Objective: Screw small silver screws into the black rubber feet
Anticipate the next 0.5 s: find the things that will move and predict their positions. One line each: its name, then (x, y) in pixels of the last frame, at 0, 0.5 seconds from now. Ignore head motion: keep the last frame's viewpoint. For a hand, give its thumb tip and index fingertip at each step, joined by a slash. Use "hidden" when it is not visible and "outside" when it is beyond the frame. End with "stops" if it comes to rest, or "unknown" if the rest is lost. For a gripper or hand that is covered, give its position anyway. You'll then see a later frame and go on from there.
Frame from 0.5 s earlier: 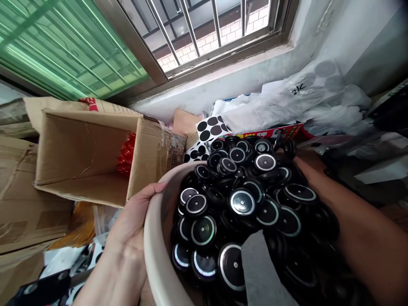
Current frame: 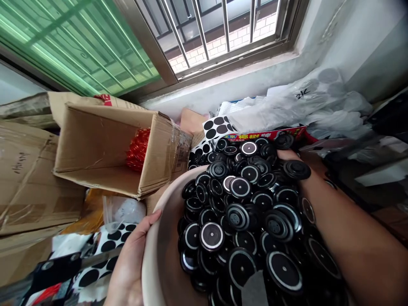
beige plastic basin: (233, 251) (248, 269)

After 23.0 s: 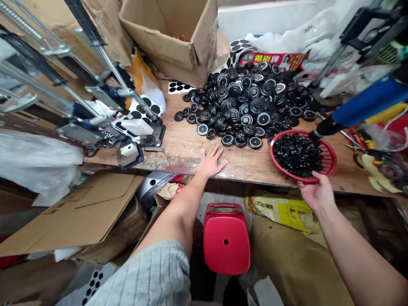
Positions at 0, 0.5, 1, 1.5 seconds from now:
red basket of small black parts: (303, 156) (297, 152) (295, 151) (302, 97)
left hand: (227, 162)/(223, 148) (225, 160)/(222, 148) (222, 161)/(220, 147) (269, 114)/(269, 111)
right hand: (310, 173)/(310, 169) (307, 165)/(301, 160) (313, 162)/(305, 160) (322, 96)/(323, 96)

